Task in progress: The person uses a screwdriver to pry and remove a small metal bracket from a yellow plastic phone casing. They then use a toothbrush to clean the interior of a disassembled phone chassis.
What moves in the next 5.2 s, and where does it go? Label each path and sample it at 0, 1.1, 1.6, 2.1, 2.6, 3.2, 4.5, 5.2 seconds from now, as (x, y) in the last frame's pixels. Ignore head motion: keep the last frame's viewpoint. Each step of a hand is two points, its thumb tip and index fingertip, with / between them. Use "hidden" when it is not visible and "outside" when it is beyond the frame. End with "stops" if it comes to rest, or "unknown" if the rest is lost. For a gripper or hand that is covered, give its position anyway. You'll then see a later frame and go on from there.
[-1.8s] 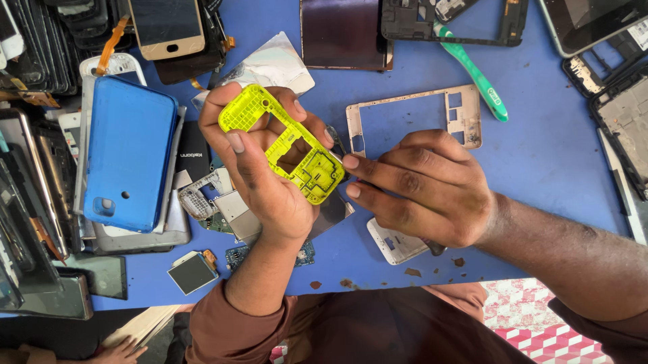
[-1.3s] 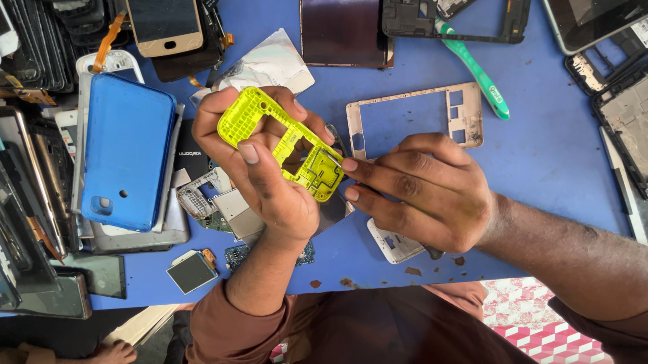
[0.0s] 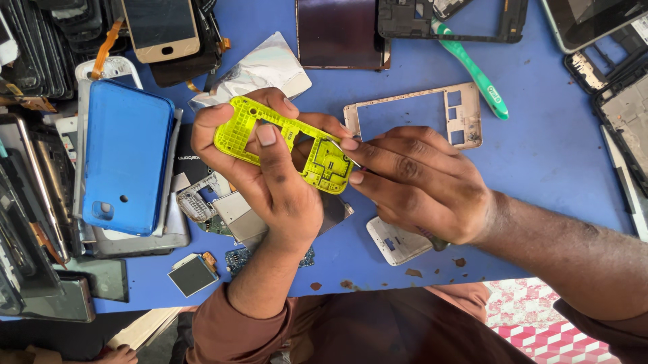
yellow plastic phone casing: (287, 142) (285, 142) (306, 129) (314, 139) (349, 156) (359, 158) (330, 148) (338, 150)
pink and black screwdriver: (433, 239) (439, 238) (411, 208) (435, 171) (455, 159) (451, 155) (462, 138) (438, 136)
left hand: (267, 128)/(241, 116) (266, 124)/(241, 114) (298, 118)/(275, 101) (323, 122)/(302, 80) (337, 140)/(336, 95) (349, 151)/(339, 102) (336, 162)/(293, 114) (335, 159)/(299, 110)
right hand: (371, 176)/(361, 168) (372, 183)/(367, 174) (355, 175)/(344, 172) (385, 138)/(368, 143) (379, 186)/(395, 176) (389, 191)/(398, 178) (417, 175)/(434, 156) (384, 190)/(398, 167)

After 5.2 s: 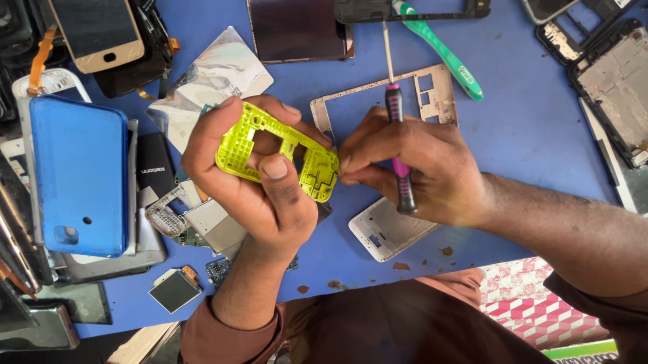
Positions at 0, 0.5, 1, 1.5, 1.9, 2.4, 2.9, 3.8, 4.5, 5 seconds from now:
yellow plastic phone casing: (281, 151) (293, 157) (282, 152) (286, 157) (285, 157) (290, 157) (300, 155) (292, 156) (304, 158) (314, 156)
pink and black screwdriver: (396, 121) (427, 101) (432, 113) (390, 152) (397, 137) (385, 148) (385, 144) (424, 97) (390, 175) (388, 175)
left hand: (278, 161)/(233, 112) (295, 174)/(252, 119) (262, 164)/(236, 104) (280, 181)/(237, 116) (278, 178)/(238, 114) (288, 181)/(240, 114) (299, 181)/(248, 111) (274, 169)/(248, 103) (290, 172)/(277, 110) (301, 174)/(286, 103)
right hand: (348, 185)/(356, 160) (374, 148)/(396, 124) (358, 155)/(363, 142) (350, 203)/(345, 190) (341, 193)/(350, 180) (342, 204)/(345, 187) (349, 200)/(364, 192) (360, 143)/(364, 138) (354, 225)/(346, 212) (361, 215)/(366, 202)

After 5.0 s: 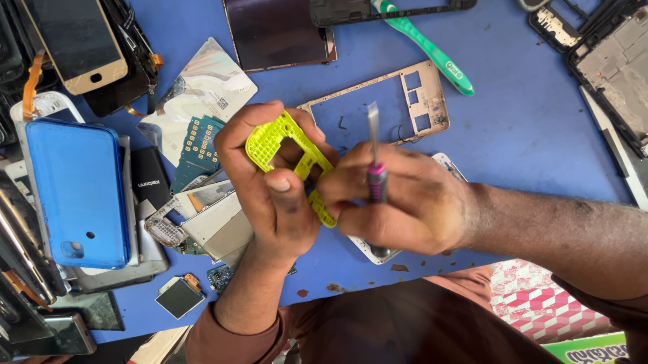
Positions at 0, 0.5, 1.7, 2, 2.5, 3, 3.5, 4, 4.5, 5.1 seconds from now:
yellow plastic phone casing: (299, 167) (265, 179) (226, 186) (231, 178) (240, 181) (249, 184) (287, 157) (290, 157) (285, 146) (281, 137)
pink and black screwdriver: (377, 182) (433, 97) outside (428, 66) (415, 86) (457, 66) (418, 95) (432, 78) (490, 206) (446, 179)
left hand: (283, 186)/(270, 114) (224, 198)/(219, 123) (183, 203)/(166, 153) (200, 196)/(173, 146) (222, 195)/(194, 145) (237, 193)/(197, 145) (285, 174)/(221, 129) (275, 174)/(216, 137) (270, 160)/(214, 127) (262, 150)/(217, 124)
right hand: (351, 222)/(353, 210) (353, 130)/(372, 138) outside (414, 132)/(407, 100) (428, 132)/(396, 124) (388, 125)/(381, 103) (357, 202)/(344, 127) (365, 162)/(365, 113) (514, 225)/(423, 158) (417, 164)/(388, 148)

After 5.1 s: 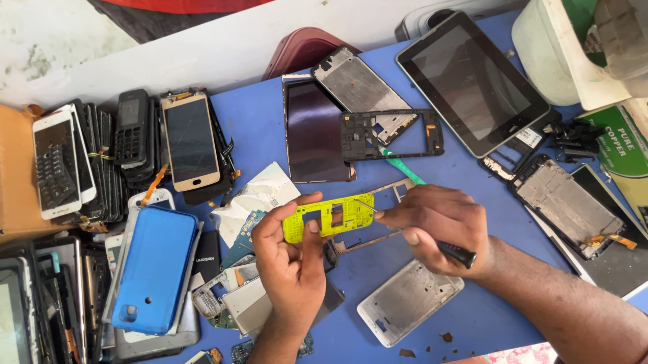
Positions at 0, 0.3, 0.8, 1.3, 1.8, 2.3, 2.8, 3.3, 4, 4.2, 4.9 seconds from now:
yellow plastic phone casing: (328, 217) (327, 220) (327, 222) (328, 222) (332, 226) (346, 226) (345, 233) (254, 278) (223, 326) (212, 321) (212, 286)
pink and black screwdriver: (430, 241) (449, 236) (429, 240) (423, 230) (437, 217) (435, 232) (427, 263) (409, 246) (383, 218) (376, 216) (386, 164)
left hand: (315, 226)/(293, 206) (311, 224)/(294, 206) (311, 223)/(296, 205) (313, 222)/(299, 204) (319, 224)/(309, 210) (325, 225)/(313, 212) (307, 224)/(296, 223) (246, 307)/(200, 295) (251, 322)/(216, 336) (248, 323)/(214, 331) (279, 350)/(230, 314)
right hand: (411, 228)/(394, 224) (422, 218)/(405, 226) (402, 227)/(392, 225) (395, 223)/(391, 221) (404, 203)/(394, 218) (395, 211)/(416, 227) (396, 238)/(414, 246) (378, 229)/(393, 234) (351, 214)/(354, 206) (347, 209)/(340, 199) (359, 156)/(364, 150)

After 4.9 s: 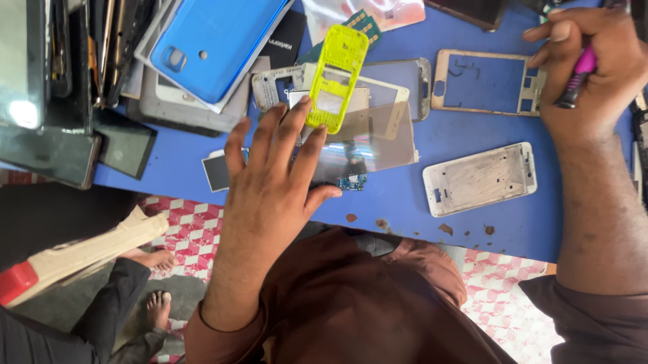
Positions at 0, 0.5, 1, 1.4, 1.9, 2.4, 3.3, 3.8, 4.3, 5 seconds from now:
yellow plastic phone casing: (336, 79) (366, 123) (379, 106) stops
pink and black screwdriver: (585, 63) (594, 74) (527, 101) (621, 90) outside outside outside outside outside outside
left hand: (341, 197)/(319, 130) (348, 187)/(345, 157) (372, 183)/(342, 102) (387, 171)/(371, 103) (378, 152)/(370, 106) (382, 145)/(362, 109) (419, 302)/(427, 289) (439, 349)/(438, 348) (440, 352)/(449, 352) (425, 337)/(428, 341)
right hand: (569, 34)/(562, 36) (564, 34)/(563, 37) (470, 130)/(495, 72) (558, 106)/(603, 54) outside (616, 227)/outside outside outside outside outside

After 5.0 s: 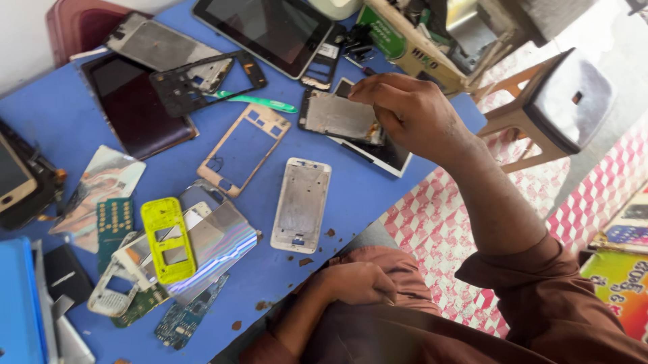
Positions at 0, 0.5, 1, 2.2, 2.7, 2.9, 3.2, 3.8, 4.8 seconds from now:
green and white toothbrush: (256, 100) (255, 103) (332, 121) (521, 125) (637, 84) (612, 108) (587, 133) (399, 234) (389, 172)
black phone screen chassis with metal back: (342, 117) (342, 117) (342, 117) (416, 90) (533, 64) (531, 75) (475, 88) (367, 153) (307, 188)
white phone frame with metal plate: (301, 205) (301, 205) (301, 205) (305, 202) (295, 202) (293, 220) (276, 213) (221, 192) (221, 192)
left hand: (390, 304)/(395, 303) (396, 311)/(400, 307) (403, 311)/(409, 309) (318, 258)/(306, 239) (317, 243)/(300, 221) (308, 261)/(302, 245) unknown
right hand: (383, 104)/(359, 98) (264, 129)/(258, 105) (364, 127)/(350, 110) (439, 141)/(445, 102) (549, 133)/(505, 86) (541, 147)/(503, 92) (481, 153)/(459, 113) (387, 189)/(385, 133) (374, 192)/(392, 205)

